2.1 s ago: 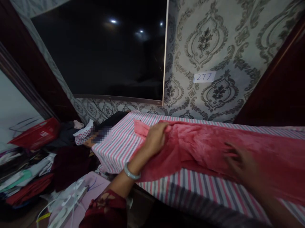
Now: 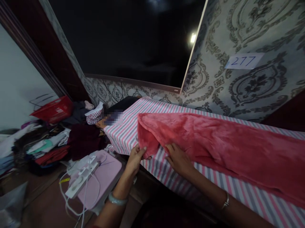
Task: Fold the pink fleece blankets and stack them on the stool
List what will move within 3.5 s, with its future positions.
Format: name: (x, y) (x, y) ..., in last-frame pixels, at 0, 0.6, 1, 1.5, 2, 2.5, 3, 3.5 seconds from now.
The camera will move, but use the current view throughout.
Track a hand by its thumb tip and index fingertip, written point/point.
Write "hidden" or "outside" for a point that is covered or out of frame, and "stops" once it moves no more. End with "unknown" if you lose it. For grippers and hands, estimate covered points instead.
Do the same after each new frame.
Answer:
pink fleece blanket: (234, 147) (234, 150) (231, 148) (222, 137) (208, 127) (196, 117) (172, 132) (191, 119)
left hand: (149, 147)/(148, 145) (150, 149)/(149, 147) (149, 148)/(150, 146) (150, 147)/(149, 144) (144, 154)/(139, 145) (118, 137)/(117, 138) (116, 133)/(117, 132) (118, 136)/(117, 136)
right hand: (167, 157)/(164, 149) (160, 143)/(157, 139) (150, 146)/(145, 142) (153, 119)/(147, 119) (143, 119)/(140, 115) (145, 94)/(146, 95) (148, 80)/(149, 82) (144, 106)/(140, 104)

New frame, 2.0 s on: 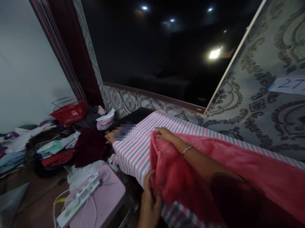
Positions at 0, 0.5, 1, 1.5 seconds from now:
pink fleece blanket: (257, 170) (244, 156) (208, 174) (227, 151)
left hand: (158, 190)/(153, 173) (130, 163)/(128, 163) (131, 160)/(130, 156) (130, 158)/(128, 156)
right hand: (157, 136)/(155, 131) (164, 109)/(165, 111) (172, 95)/(171, 98) (160, 121)/(155, 118)

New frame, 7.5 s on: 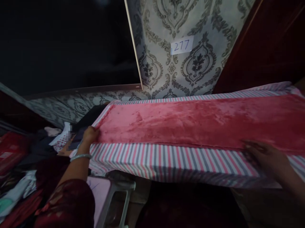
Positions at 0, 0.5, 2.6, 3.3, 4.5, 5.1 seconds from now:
pink fleece blanket: (195, 122) (193, 116) (187, 112) (188, 110) (185, 120) (184, 119)
left hand: (99, 130)/(96, 131) (100, 126)/(98, 129) (114, 110)/(111, 110) (108, 118)/(105, 120) unknown
right hand: (244, 145)/(242, 141) (179, 130)/(175, 131) (157, 103)/(158, 105) (158, 104)/(158, 104) (170, 141)/(166, 138) (170, 141)/(165, 138)

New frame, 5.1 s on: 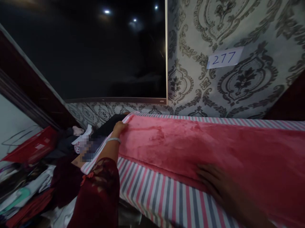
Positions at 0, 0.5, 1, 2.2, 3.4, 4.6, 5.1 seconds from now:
pink fleece blanket: (229, 152) (225, 148) (224, 150) (263, 162) (231, 150) (211, 139) (207, 139)
left hand: (128, 124)/(124, 126) (131, 120)/(129, 120) (140, 118)/(140, 115) (175, 167)/(178, 164) (193, 175)/(198, 163) unknown
right hand: (205, 181)/(195, 173) (210, 187)/(198, 173) (209, 187)/(197, 173) (215, 173)/(203, 168) outside/(302, 187) unknown

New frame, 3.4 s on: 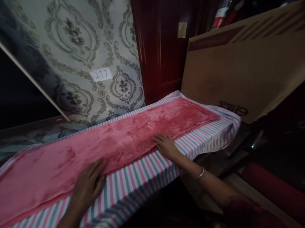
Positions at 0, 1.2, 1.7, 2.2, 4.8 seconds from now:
pink fleece blanket: (122, 139) (124, 137) (123, 138) (127, 137) (137, 139)
right hand: (157, 144)/(152, 139) (214, 114)/(213, 113) (217, 114)/(217, 114) (215, 113)/(219, 110) unknown

